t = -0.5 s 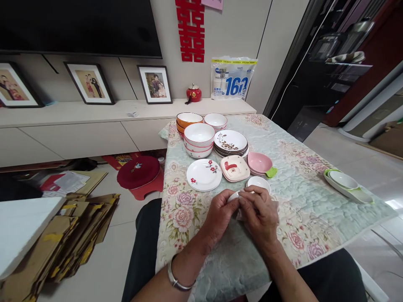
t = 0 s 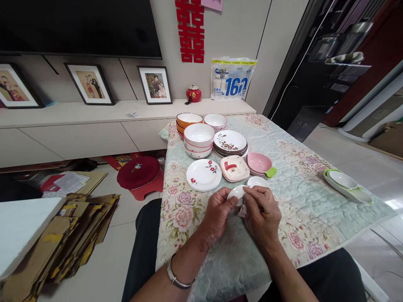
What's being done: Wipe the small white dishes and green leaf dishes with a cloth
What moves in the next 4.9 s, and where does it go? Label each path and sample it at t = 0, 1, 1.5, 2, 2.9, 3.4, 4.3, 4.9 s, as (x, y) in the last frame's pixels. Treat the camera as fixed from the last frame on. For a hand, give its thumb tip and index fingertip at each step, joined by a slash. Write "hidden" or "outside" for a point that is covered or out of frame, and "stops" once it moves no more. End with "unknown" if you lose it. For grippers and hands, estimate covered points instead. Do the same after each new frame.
left hand: (241, 197)/(239, 198) (242, 198)/(239, 197) (242, 198)/(239, 197) (243, 199)/(241, 198) (249, 204)/(241, 206) (247, 202)/(240, 202) (245, 202)/(243, 201) (247, 203)/(244, 203)
right hand: (248, 195)/(243, 189) (249, 192)/(250, 193) (250, 192)/(249, 185) (253, 191)/(248, 185) (246, 196)/(240, 187) (253, 191)/(247, 184) (250, 196)/(246, 189) (250, 197)/(247, 198)

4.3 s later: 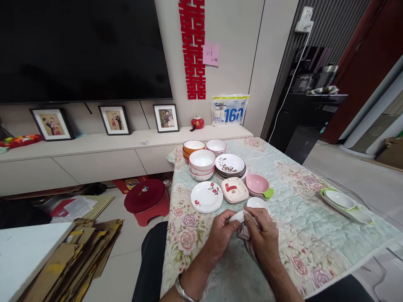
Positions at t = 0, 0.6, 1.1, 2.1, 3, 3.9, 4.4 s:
left hand: (242, 222)/(242, 221) (244, 223)/(243, 224) (243, 225)/(242, 224) (246, 228)/(240, 228) (239, 219)/(237, 217) (246, 227)/(238, 229) (248, 230)/(240, 231)
right hand: (247, 216)/(244, 209) (248, 217)/(246, 218) (247, 219)/(245, 221) (248, 219)/(244, 221) (250, 216)/(247, 216) stops

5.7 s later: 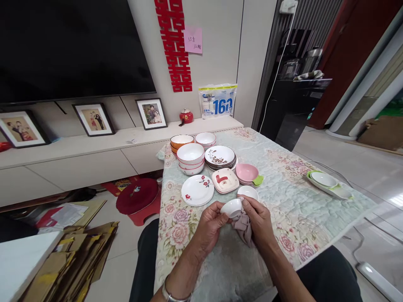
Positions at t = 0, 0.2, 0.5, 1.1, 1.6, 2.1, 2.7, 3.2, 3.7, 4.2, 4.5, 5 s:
pale pink cloth: (242, 226) (243, 228) (262, 216) (237, 227) (237, 228) (241, 229) stops
right hand: (242, 201)/(237, 197) (240, 203)/(235, 199) (234, 210)/(226, 206) (233, 209)/(231, 211) (234, 208)/(232, 210) (238, 204)/(239, 207) (238, 203)/(238, 206) (240, 202)/(240, 206) (240, 202)/(241, 205) (236, 206)/(238, 209) (237, 204)/(238, 208) (239, 202)/(240, 206)

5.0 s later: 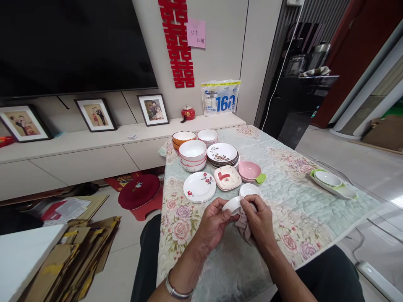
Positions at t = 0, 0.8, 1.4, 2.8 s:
small white dish: (232, 205) (233, 204) (224, 207) (226, 207)
pale pink cloth: (244, 225) (245, 225) (242, 227) (261, 217)
left hand: (233, 211)/(230, 207) (237, 213)/(236, 211) (231, 209)/(224, 193) (221, 199)/(227, 191)
right hand: (242, 200)/(243, 204) (246, 199)/(242, 200) (235, 206)/(232, 207) (228, 211)/(225, 217)

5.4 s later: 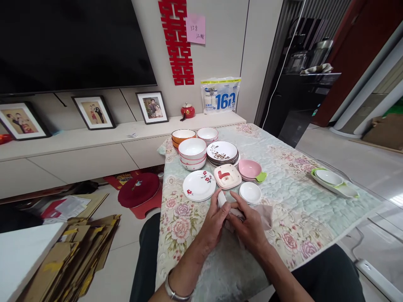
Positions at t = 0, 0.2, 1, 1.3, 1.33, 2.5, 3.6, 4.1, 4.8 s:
small white dish: (223, 202) (222, 203) (224, 204) (223, 202) (223, 202) (230, 213) (219, 198) (243, 192) (331, 170)
pale pink cloth: (263, 217) (263, 217) (263, 217) (264, 217) (264, 217) (263, 217) (261, 217) (239, 228) (247, 225)
right hand: (229, 212)/(228, 192) (228, 213)/(226, 194) (229, 212)/(228, 194) (229, 211)/(229, 193) (229, 212)/(229, 193) (233, 209)/(229, 213) (229, 211)/(225, 205) (250, 202)/(245, 204) (335, 175)/(336, 179)

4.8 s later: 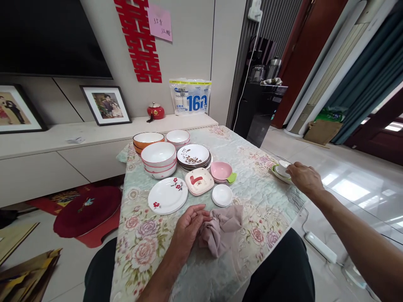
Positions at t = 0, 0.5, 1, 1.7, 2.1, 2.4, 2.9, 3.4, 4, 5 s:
small white dish: (222, 195) (222, 195) (222, 195) (222, 195) (221, 196) (209, 204) (182, 213) (192, 217) stops
pale pink cloth: (220, 227) (220, 227) (220, 227) (220, 227) (220, 227) (220, 227) (212, 233) (213, 230) (213, 230) (228, 218)
left hand: (206, 212)/(205, 207) (206, 212)/(205, 208) (206, 213)/(205, 208) (206, 213)/(207, 209) (203, 213)/(204, 208) (187, 202)/(200, 200) (170, 199)/(184, 193) (187, 202)/(196, 197) (188, 206)/(197, 198) (189, 205)/(196, 200)
right hand: (288, 170)/(289, 172) (289, 173)/(285, 176) (286, 174)/(283, 175) (228, 190)/(234, 194) (232, 191)/(235, 197) (217, 196)/(226, 205) (204, 238)/(201, 237) (202, 213)/(198, 211) (200, 216)/(199, 224) (196, 211)/(192, 214)

